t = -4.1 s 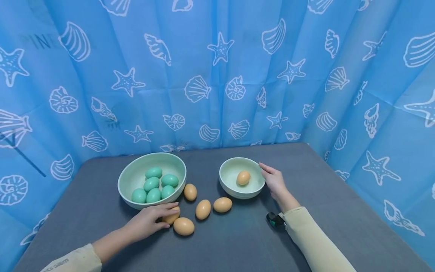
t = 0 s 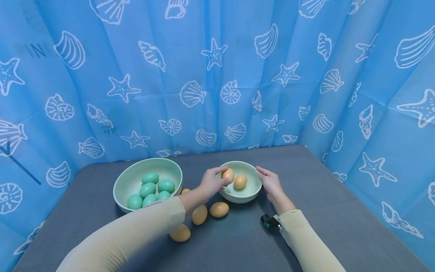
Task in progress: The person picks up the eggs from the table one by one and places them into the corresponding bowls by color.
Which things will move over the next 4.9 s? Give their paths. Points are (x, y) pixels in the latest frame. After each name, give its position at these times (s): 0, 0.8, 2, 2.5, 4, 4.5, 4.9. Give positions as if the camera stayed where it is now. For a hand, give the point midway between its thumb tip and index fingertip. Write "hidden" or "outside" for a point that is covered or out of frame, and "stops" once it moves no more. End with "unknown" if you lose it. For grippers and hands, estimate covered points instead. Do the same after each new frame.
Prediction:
left hand: (234, 174) (242, 172) (239, 176) (234, 173) (192, 202) (186, 223) (184, 232)

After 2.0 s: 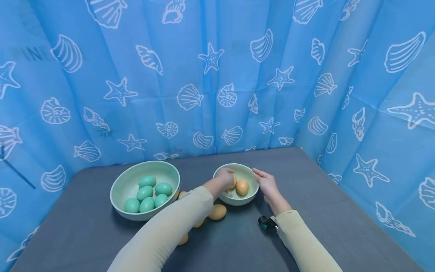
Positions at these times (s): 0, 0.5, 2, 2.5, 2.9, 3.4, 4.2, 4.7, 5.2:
brown egg: (182, 237) (182, 237) (182, 237) (182, 237) (176, 234) (179, 231) (181, 225) (187, 212) (198, 198)
left hand: (236, 178) (232, 175) (190, 204) (183, 226) (182, 235) (184, 236) (188, 227) (194, 212) (204, 197)

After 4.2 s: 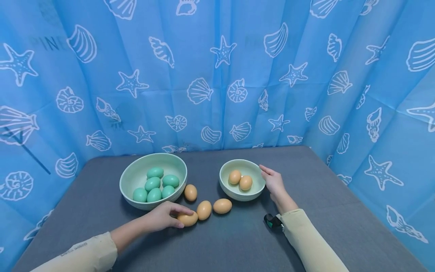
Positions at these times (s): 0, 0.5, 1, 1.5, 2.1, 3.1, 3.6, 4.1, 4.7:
brown egg: (188, 218) (194, 205) (205, 192) (215, 185) (223, 177) (246, 186) (248, 189) stops
left hand: (194, 220) (201, 206) (212, 191) (221, 184) (230, 176) (252, 186) (254, 191) stops

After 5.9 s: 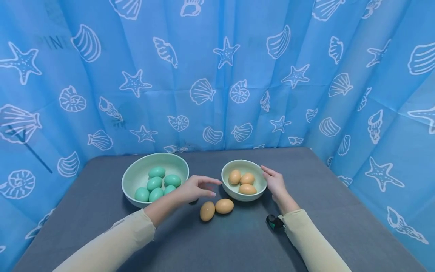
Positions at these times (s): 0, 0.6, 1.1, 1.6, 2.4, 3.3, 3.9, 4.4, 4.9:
brown egg: (207, 212) (207, 212) (207, 211) (208, 211) (209, 210) (210, 205) (217, 196) (224, 188) (233, 181)
left hand: (223, 189) (212, 204) (210, 211) (214, 213) (216, 214) (218, 205) (223, 196) (231, 188) (239, 181)

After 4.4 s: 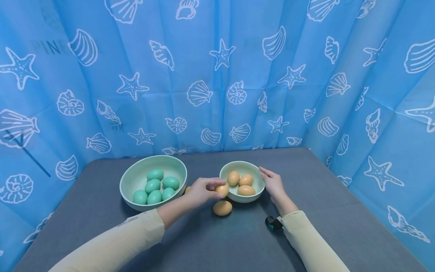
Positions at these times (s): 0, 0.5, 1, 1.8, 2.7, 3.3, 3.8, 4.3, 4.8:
brown egg: (222, 190) (230, 182) (241, 184) (254, 184) (253, 189) stops
left hand: (229, 189) (237, 182) (249, 183) (263, 182) (261, 186) (249, 179) (234, 189) (226, 203) (226, 210)

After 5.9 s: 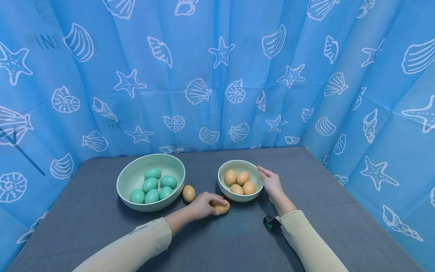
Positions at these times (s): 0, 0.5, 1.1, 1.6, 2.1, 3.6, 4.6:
brown egg: (221, 207) (220, 208) (220, 204) (226, 196) (234, 190) (246, 189) (244, 191)
left hand: (227, 210) (226, 210) (227, 206) (231, 198) (240, 191) (253, 188) (222, 189)

